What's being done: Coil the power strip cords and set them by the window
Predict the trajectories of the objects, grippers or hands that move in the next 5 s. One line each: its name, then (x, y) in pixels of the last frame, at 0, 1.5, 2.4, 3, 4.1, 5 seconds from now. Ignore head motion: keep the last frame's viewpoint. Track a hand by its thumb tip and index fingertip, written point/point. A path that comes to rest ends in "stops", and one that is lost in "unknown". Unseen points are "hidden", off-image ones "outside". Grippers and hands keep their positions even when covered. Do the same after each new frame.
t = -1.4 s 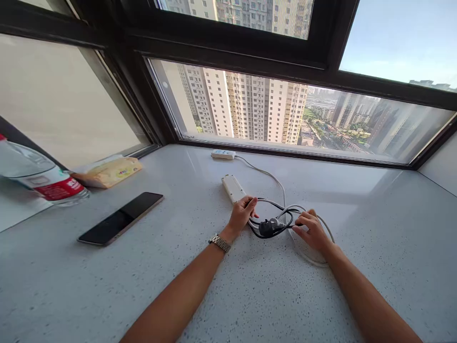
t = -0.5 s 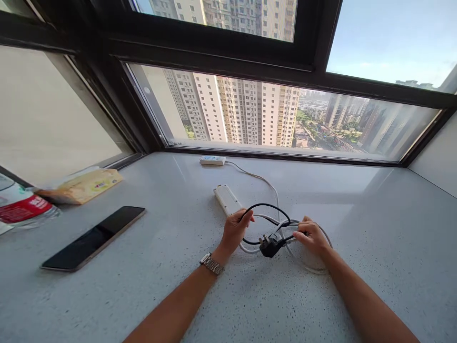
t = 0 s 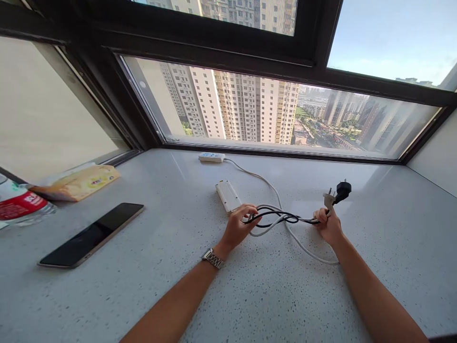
left hand: (260, 215)/(257, 216) (262, 216)/(257, 200) (249, 204)/(251, 216) (255, 205)/(252, 208) (306, 289)/(304, 287) (303, 210)/(296, 201)
right hand: (327, 201)/(327, 220) (307, 214)/(313, 220) (318, 205)/(309, 218) (320, 206)/(317, 209) (317, 204)/(318, 210) (292, 191)/(298, 193)

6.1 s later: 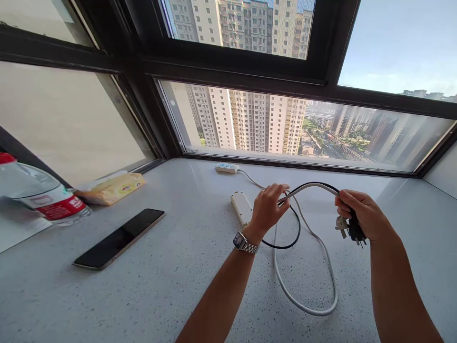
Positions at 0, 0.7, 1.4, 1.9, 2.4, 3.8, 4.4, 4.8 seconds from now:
cream power strip with black cord: (241, 207) (240, 204) (241, 204) (237, 202) (238, 203) (245, 218) (241, 211) (236, 211)
left hand: (283, 198)/(289, 192) (278, 191)/(280, 187) (282, 194)/(276, 203) (274, 187)/(270, 190) (273, 186)/(272, 187) (262, 186)/(256, 198) (184, 181)/(185, 195) (210, 176)/(209, 188)
right hand: (342, 191)/(341, 208) (357, 176)/(351, 188) (358, 177)/(354, 188) (346, 192)/(331, 211) (333, 199)/(324, 211) (409, 219)/(413, 212) (333, 270)/(330, 261) (364, 215)/(364, 216)

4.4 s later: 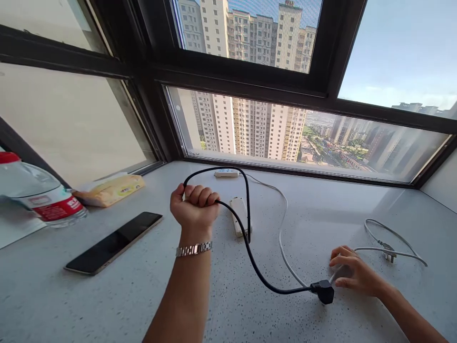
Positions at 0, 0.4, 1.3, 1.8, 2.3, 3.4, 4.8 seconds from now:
cream power strip with black cord: (240, 217) (236, 218) (237, 219) (236, 220) (266, 232) (283, 246) (338, 248)
left hand: (185, 185)/(186, 199) (211, 181)/(210, 194) (314, 236)/(316, 222) (274, 181)/(276, 202) (206, 172)/(201, 188) (272, 178)/(280, 210) (273, 188)/(270, 206)
right hand: (331, 281)/(328, 271) (362, 225)/(362, 226) (328, 227)/(322, 227) (289, 226)/(260, 227) (316, 202)/(326, 216) (285, 220)/(290, 235) (350, 194)/(339, 191)

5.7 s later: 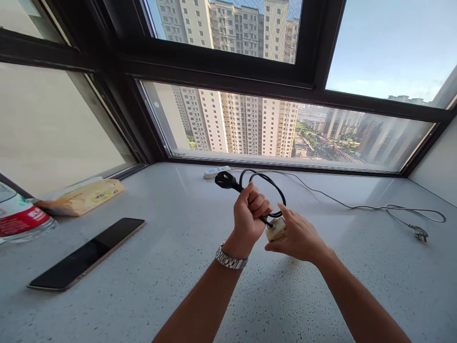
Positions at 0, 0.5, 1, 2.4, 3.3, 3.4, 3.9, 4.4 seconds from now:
cream power strip with black cord: (276, 230) hidden hidden (329, 276) (331, 262) (329, 260) (346, 257) (370, 237)
left hand: (256, 180)/(248, 204) (270, 188)/(273, 211) (294, 212)/(301, 226) (323, 284)/(325, 264) (307, 278)/(307, 243) (308, 269)/(301, 235) (314, 254)/(314, 234) (345, 257)/(360, 253)
right hand: (265, 246)/(275, 203) (279, 255)/(282, 234) (307, 298)/(299, 272) (329, 249)/(321, 236) (316, 243)/(318, 232) (317, 241)/(323, 230) (328, 235)/(334, 227) (373, 225)/(344, 219)

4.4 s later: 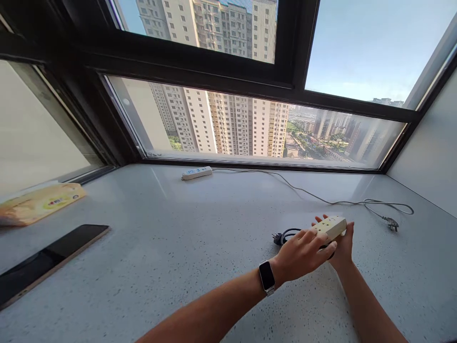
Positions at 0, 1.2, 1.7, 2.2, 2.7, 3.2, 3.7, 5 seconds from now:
cream power strip with black cord: (328, 230) (339, 248) (371, 240) stops
left hand: (321, 252)/(335, 247) (254, 242)/(250, 255) (261, 246)/(255, 261) (263, 249)/(256, 264) (279, 214)/(267, 189) (236, 174)/(239, 201) outside/(41, 209) (285, 202)/(272, 216)
right hand: (349, 220)/(324, 215) (313, 251)/(305, 239) (369, 210)/(368, 207) unknown

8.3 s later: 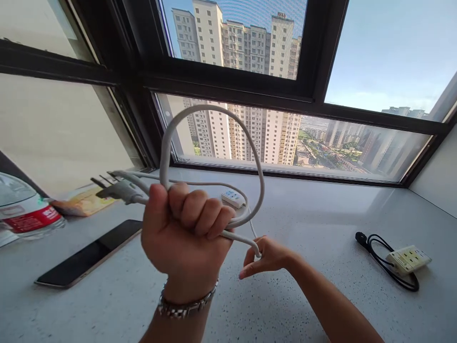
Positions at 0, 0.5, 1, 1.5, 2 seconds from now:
white power strip with gray cord: (233, 199) (260, 219) (271, 219) (273, 236) (268, 256)
left hand: (161, 181)/(171, 222) (157, 181)/(159, 213) (307, 226)/(293, 228) (278, 194)/(270, 212) (233, 179)/(236, 207)
right hand: (240, 283)/(247, 272) (296, 204)/(303, 217) (316, 182)/(295, 192) (296, 199)/(276, 194) (286, 198)/(287, 194)

